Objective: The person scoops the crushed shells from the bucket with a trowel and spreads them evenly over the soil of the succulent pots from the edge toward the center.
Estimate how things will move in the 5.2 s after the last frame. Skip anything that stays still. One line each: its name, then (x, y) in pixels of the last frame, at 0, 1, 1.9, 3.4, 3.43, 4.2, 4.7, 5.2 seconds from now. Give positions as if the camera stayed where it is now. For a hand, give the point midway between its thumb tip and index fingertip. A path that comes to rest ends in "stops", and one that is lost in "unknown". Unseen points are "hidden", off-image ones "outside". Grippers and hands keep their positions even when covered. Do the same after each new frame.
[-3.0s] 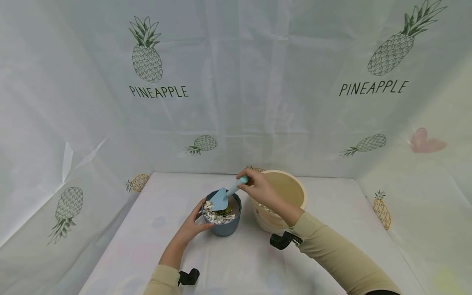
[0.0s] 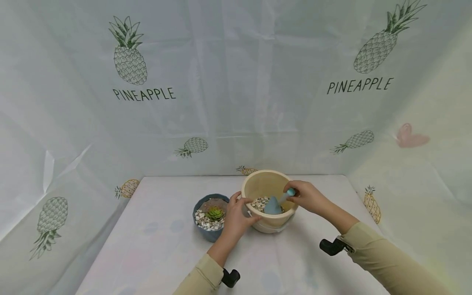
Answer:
light blue trowel: (280, 202) (275, 204) (270, 201) (276, 189) (274, 189) (240, 197) (231, 199) (228, 198)
left hand: (259, 211) (259, 212) (259, 212) (215, 200) (214, 200) (195, 207) (201, 215) (204, 212)
right hand: (288, 199) (284, 200) (283, 196) (300, 184) (298, 184) (264, 190) (251, 191) (246, 188)

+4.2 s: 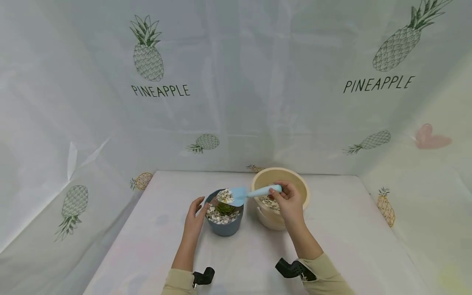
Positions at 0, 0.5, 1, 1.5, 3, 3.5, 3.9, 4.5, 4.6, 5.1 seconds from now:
light blue trowel: (250, 194) (240, 196) (238, 195) (233, 194) (225, 194) (226, 193) (227, 194) (232, 194) (236, 194) (272, 182)
left hand: (205, 203) (211, 210) (214, 208) (214, 208) (212, 213) (214, 214) (216, 215) (216, 217) (215, 217) (239, 205)
right hand: (274, 189) (262, 189) (256, 186) (247, 183) (235, 181) (236, 179) (237, 180) (241, 182) (247, 181) (295, 175)

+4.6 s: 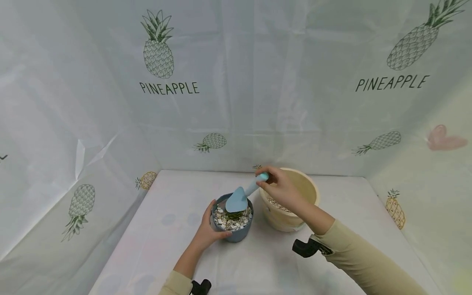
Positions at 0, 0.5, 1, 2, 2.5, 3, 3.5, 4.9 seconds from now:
light blue trowel: (246, 193) (284, 182) (301, 188) (295, 202) (292, 200) (294, 193) (294, 194) (297, 197)
left hand: (223, 217) (249, 205) (273, 201) unknown
right hand: (258, 181) (308, 175) (314, 183) (303, 199) (304, 197) (309, 192) (305, 195) (319, 192)

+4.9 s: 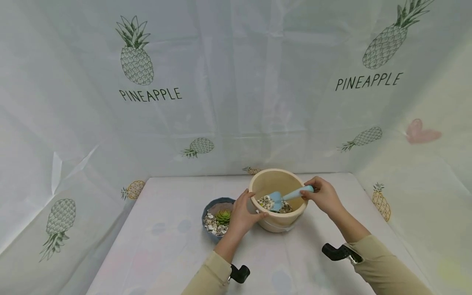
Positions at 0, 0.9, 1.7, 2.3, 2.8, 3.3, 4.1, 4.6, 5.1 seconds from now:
light blue trowel: (285, 197) (287, 192) (259, 200) (241, 205) (234, 207) (232, 208) (230, 209) (229, 204) (227, 202)
left hand: (262, 204) (237, 201) (212, 219) (211, 221) (214, 224) (215, 227) (215, 228) unknown
right hand: (306, 191) (314, 185) (285, 191) (262, 194) (253, 194) (248, 193) (243, 193) (239, 189) (237, 187)

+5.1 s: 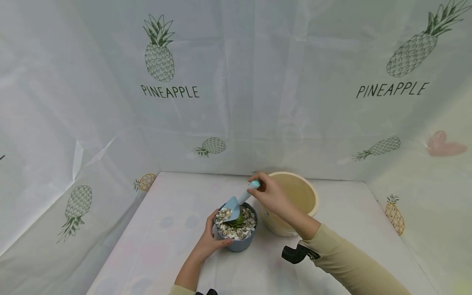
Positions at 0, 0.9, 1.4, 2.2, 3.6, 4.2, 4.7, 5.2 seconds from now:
light blue trowel: (239, 202) (242, 208) (256, 201) (299, 193) (312, 224) (300, 219) (299, 219) (290, 221)
beige bucket of crushed shells: (288, 204) (288, 204) (288, 204) (287, 205) (298, 212) stops
left hand: (225, 226) (224, 228) (227, 221) (277, 213) (279, 222) stops
right hand: (249, 188) (251, 195) (271, 192) (316, 188) (323, 224) (311, 226) (307, 226) (299, 232)

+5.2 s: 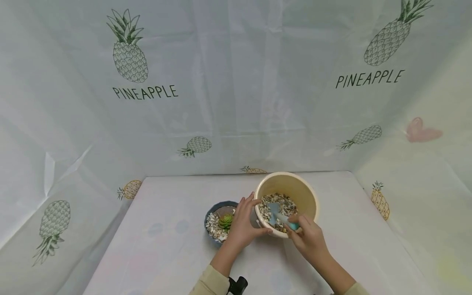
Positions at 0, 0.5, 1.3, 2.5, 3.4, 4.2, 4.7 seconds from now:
light blue trowel: (281, 217) (284, 215) (288, 212) (285, 202) (280, 201) (253, 210) (244, 216)
beige bucket of crushed shells: (286, 205) (286, 202) (286, 202) (275, 202) stops
left hand: (268, 218) (270, 219) (271, 215) (216, 206) (216, 220) (217, 224) (220, 226)
right hand: (290, 228) (297, 220) (307, 215) (314, 207) (309, 201) (282, 207) (267, 209)

